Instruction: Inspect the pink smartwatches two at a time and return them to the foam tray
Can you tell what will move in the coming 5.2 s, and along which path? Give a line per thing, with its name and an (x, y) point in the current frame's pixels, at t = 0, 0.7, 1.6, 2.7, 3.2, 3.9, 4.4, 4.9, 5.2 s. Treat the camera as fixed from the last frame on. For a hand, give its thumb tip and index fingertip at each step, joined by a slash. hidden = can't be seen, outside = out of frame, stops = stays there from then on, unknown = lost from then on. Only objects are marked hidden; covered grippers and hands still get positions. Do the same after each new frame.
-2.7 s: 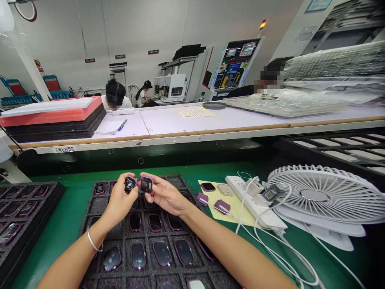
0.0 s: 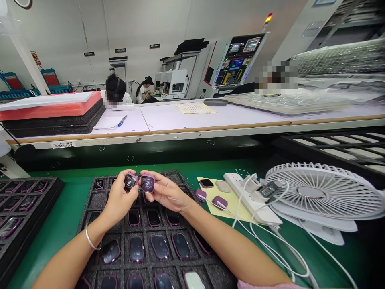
pink smartwatch: (129, 181) (129, 181) (129, 182) (129, 177) (135, 178) (136, 178) (136, 179) stops
left hand: (136, 185)/(135, 173) (136, 183)/(134, 173) (135, 186)/(134, 174) (137, 179)/(132, 170) (133, 175)/(134, 168) (136, 180)/(135, 171) (138, 180)/(136, 171) (138, 185)/(136, 171) (135, 176)/(137, 173)
right hand: (154, 185)/(142, 173) (154, 185)/(143, 173) (155, 185)/(143, 173) (150, 177)/(141, 169) (149, 177)/(145, 167) (147, 179)/(144, 170) (148, 182)/(144, 171) (147, 186)/(144, 170) (150, 174)/(146, 172)

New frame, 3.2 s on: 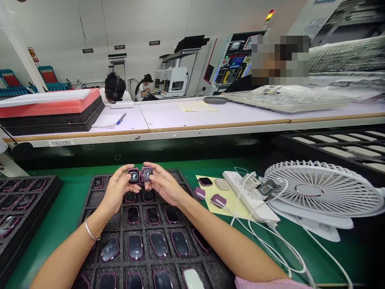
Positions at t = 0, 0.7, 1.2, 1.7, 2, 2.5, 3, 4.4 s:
left hand: (132, 173)/(133, 166) (135, 178)/(134, 169) (137, 179)/(135, 169) (137, 183)/(134, 169) (134, 174)/(136, 171) (135, 179)/(137, 172) (136, 179)/(136, 170) unknown
right hand: (148, 176)/(144, 165) (146, 177)/(143, 169) (147, 181)/(143, 170) (145, 184)/(143, 169) (149, 173)/(145, 171) (147, 178)/(145, 171) (148, 180)/(144, 171) unknown

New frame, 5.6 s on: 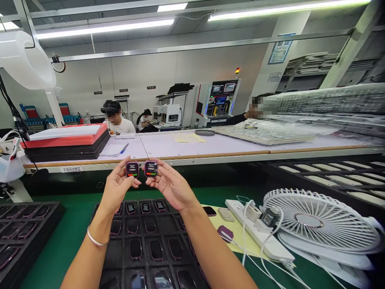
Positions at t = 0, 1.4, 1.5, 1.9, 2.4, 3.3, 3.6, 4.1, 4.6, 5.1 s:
pink smartwatch: (132, 169) (134, 172) (134, 172) (134, 172) (134, 172) (139, 176) (138, 174) (132, 138) (125, 121) (129, 153)
pink smartwatch: (151, 169) (151, 171) (151, 171) (152, 171) (151, 172) (155, 174) (155, 173) (147, 138) (144, 120) (148, 153)
left hand: (136, 176)/(130, 156) (140, 180)/(134, 159) (141, 179)/(134, 159) (140, 179)/(133, 160) (141, 179)/(134, 160) (139, 178)/(138, 162) (138, 178)/(138, 161) (132, 146)/(130, 126) (134, 131)/(123, 107) (138, 163)/(129, 138)
right hand: (157, 166)/(150, 160) (152, 178)/(149, 160) (151, 178)/(150, 161) (153, 182)/(150, 161) (152, 181)/(150, 162) (151, 177)/(153, 165) (151, 179)/(153, 163) (151, 128)/(147, 128) (148, 131)/(141, 108) (151, 166)/(145, 141)

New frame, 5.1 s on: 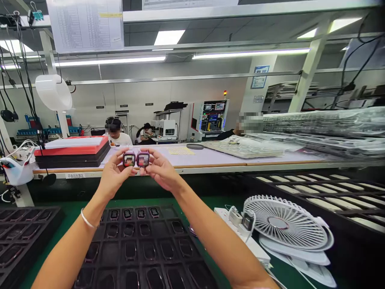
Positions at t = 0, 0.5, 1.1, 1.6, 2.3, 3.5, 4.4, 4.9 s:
pink smartwatch: (129, 160) (130, 197) (133, 201) (133, 201) (132, 204) (136, 204) (161, 227) (161, 227)
pink smartwatch: (143, 160) (142, 195) (145, 198) (143, 198) (143, 200) (150, 199) (170, 209) (166, 209)
left hand: (135, 168)/(129, 149) (135, 199)/(132, 188) (135, 201)/(134, 192) (133, 205)/(133, 193) (134, 207)/(133, 195) (143, 211)/(137, 197) (135, 215)/(132, 208) (117, 233)/(114, 229)
right hand: (145, 170)/(141, 151) (144, 198)/(140, 189) (144, 201)/(142, 194) (144, 205)/(141, 194) (145, 209)/(141, 196) (150, 207)/(147, 195) (171, 218)/(163, 204) (126, 235)/(129, 230)

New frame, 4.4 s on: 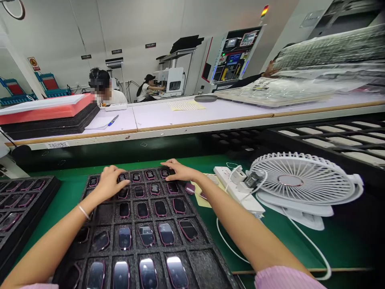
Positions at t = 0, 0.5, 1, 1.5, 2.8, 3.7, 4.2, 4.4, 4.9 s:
pink smartwatch: hidden (109, 193) (116, 178) (117, 182) stops
pink smartwatch: (123, 193) (122, 193) (128, 182) (124, 186) stops
left hand: (128, 180)/(126, 173) (112, 196)/(109, 193) (119, 175)/(120, 176) (122, 185)/(121, 176) stops
right hand: (166, 179)/(159, 166) (120, 197)/(124, 192) (130, 180)/(129, 179) (128, 188)/(125, 180) stops

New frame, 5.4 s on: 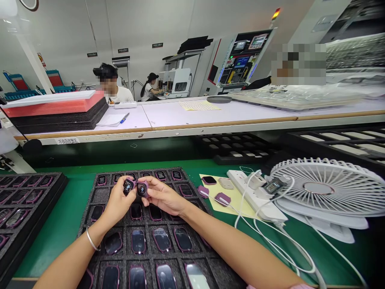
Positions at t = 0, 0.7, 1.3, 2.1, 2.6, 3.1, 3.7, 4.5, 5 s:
pink smartwatch: (128, 186) (133, 185) (133, 186) (134, 186) (136, 187) (136, 187) (136, 187) (132, 182) hidden
pink smartwatch: (142, 189) (146, 184) (146, 185) (147, 184) (149, 185) (149, 185) (148, 185) (149, 178) hidden
left hand: (135, 188)/(133, 180) (132, 181)/(133, 176) (135, 188)/(134, 179) (135, 192)/(134, 179) (134, 182)/(136, 178) (137, 186)/(136, 179) (136, 185)/(137, 180) (143, 191)/(137, 169) unknown
right hand: (148, 191)/(139, 181) (146, 185)/(142, 176) (146, 187)/(143, 177) (147, 192)/(143, 177) (147, 181)/(144, 177) (146, 185)/(144, 178) (147, 188)/(144, 178) (149, 185)/(145, 171) unknown

